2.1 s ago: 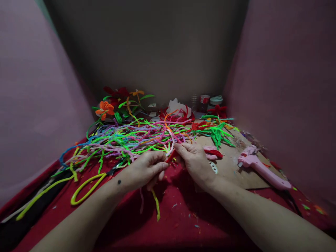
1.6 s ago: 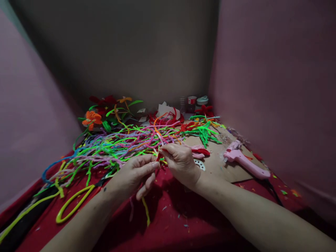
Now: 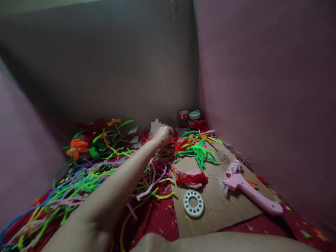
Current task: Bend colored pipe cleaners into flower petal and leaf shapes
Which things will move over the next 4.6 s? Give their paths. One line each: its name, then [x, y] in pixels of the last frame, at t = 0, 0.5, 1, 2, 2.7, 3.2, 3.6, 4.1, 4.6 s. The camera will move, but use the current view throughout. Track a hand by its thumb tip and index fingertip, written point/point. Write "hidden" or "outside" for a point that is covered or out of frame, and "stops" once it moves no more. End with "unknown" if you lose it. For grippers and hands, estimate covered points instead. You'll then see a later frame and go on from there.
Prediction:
long red pipe cleaner: hidden [173, 133] [150, 101] [133, 166] [121, 181] [121, 181] [121, 184] [121, 189] [135, 185]
left hand: [173, 136]/[172, 136] [175, 129]/[174, 130] [148, 92]/[145, 95] [135, 180]/[137, 181] [131, 179]/[133, 184] [129, 182]/[131, 191] [128, 183]/[131, 188] [129, 186]/[133, 193] [141, 200]/[143, 196]

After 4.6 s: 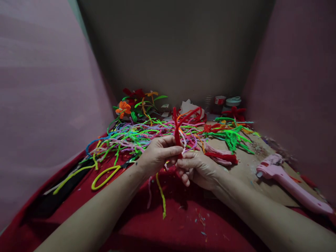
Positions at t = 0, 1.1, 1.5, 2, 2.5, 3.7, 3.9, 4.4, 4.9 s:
long red pipe cleaner: [177, 138] [177, 143] [176, 142] [181, 145] [179, 143] [174, 141] [176, 139] [177, 138] [177, 151]
left hand: [182, 149]/[182, 148] [181, 148]/[180, 148] [180, 147]/[179, 148] [179, 150]/[183, 150] [179, 155]/[175, 161] [178, 152]/[176, 157] [181, 157]/[178, 161] [178, 153]/[173, 159] [176, 149]/[173, 154]
right hand: [176, 162]/[177, 164] [181, 153]/[175, 156] [180, 154]/[178, 158] [182, 151]/[181, 154] [182, 157]/[182, 165] [183, 156]/[183, 164] [183, 159]/[182, 166] [186, 151]/[179, 142] [179, 156]/[177, 159]

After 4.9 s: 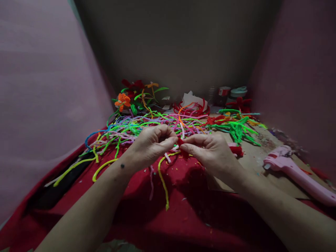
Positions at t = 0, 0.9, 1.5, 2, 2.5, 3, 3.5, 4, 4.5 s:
long red pipe cleaner: [180, 142] [186, 136] [186, 139] [187, 138] [187, 136] [188, 136] [193, 136] [194, 141] [192, 141]
left hand: [179, 139]/[175, 145] [183, 136]/[178, 138] [187, 149]/[185, 148] [191, 145]/[187, 155] [191, 144]/[184, 151] [192, 145]/[189, 144] [192, 144]/[189, 145] [192, 143]/[191, 149] [191, 146]/[187, 149]
right hand: [182, 147]/[179, 150] [189, 140]/[191, 145] [190, 144]/[191, 151] [189, 142]/[191, 147] [189, 140]/[193, 144] [189, 140]/[191, 141] [192, 136]/[196, 140] [193, 133]/[196, 138] [190, 135]/[192, 139]

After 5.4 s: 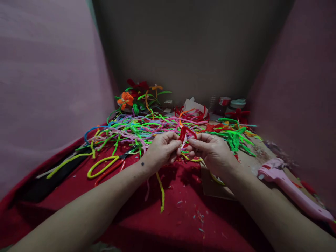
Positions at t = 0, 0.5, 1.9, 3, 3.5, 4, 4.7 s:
long red pipe cleaner: [184, 134] [185, 137] [193, 143] [189, 138] [187, 138] [193, 142] [193, 139]
left hand: [183, 142]/[182, 144] [186, 146]/[184, 146] [192, 146]/[188, 153] [190, 147]/[186, 148] [187, 146]/[184, 149] [191, 147]/[188, 152] [189, 149]/[187, 151]
right hand: [190, 140]/[193, 144] [187, 143]/[190, 148] [194, 136]/[196, 143] [188, 149]/[190, 151] [186, 146]/[190, 152] [190, 140]/[190, 144] [188, 143]/[187, 148]

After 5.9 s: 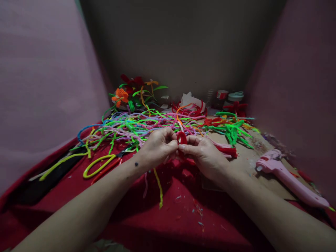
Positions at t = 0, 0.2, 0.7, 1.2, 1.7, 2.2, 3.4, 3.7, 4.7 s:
long red pipe cleaner: [182, 139] [182, 139] [178, 145] [178, 148] [177, 149] [189, 131] [191, 131] [192, 131] [189, 135]
left hand: [178, 145]/[177, 144] [182, 142]/[180, 139] [179, 139]/[178, 143] [184, 142]/[182, 147] [184, 140]/[181, 149] [183, 140]/[182, 145] [195, 143]/[193, 155] [186, 137]/[185, 138] [185, 136]/[185, 146]
right hand: [179, 148]/[180, 147] [179, 145]/[181, 148] [175, 150]/[179, 159] [175, 148]/[176, 154] [174, 152]/[177, 158] [186, 135]/[183, 138] [188, 133]/[192, 140] [190, 133]/[188, 136] [191, 131]/[185, 141]

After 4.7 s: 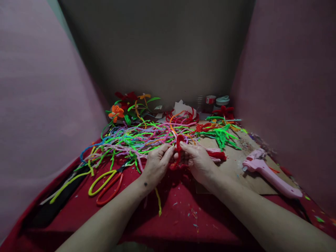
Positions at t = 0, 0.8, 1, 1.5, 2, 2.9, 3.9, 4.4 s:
left hand: [175, 148]/[177, 157] [176, 148]/[177, 152] [181, 152]/[179, 150] [180, 153]/[179, 152] [181, 155]/[177, 159] [177, 156]/[174, 159] [177, 157]/[177, 156] [174, 151]/[175, 152]
right hand: [180, 143]/[176, 153] [178, 149]/[182, 153] [178, 150]/[182, 154] [181, 142]/[183, 147] [181, 145]/[181, 149] [181, 142]/[179, 143] [175, 154]/[177, 157] [177, 151]/[180, 154]

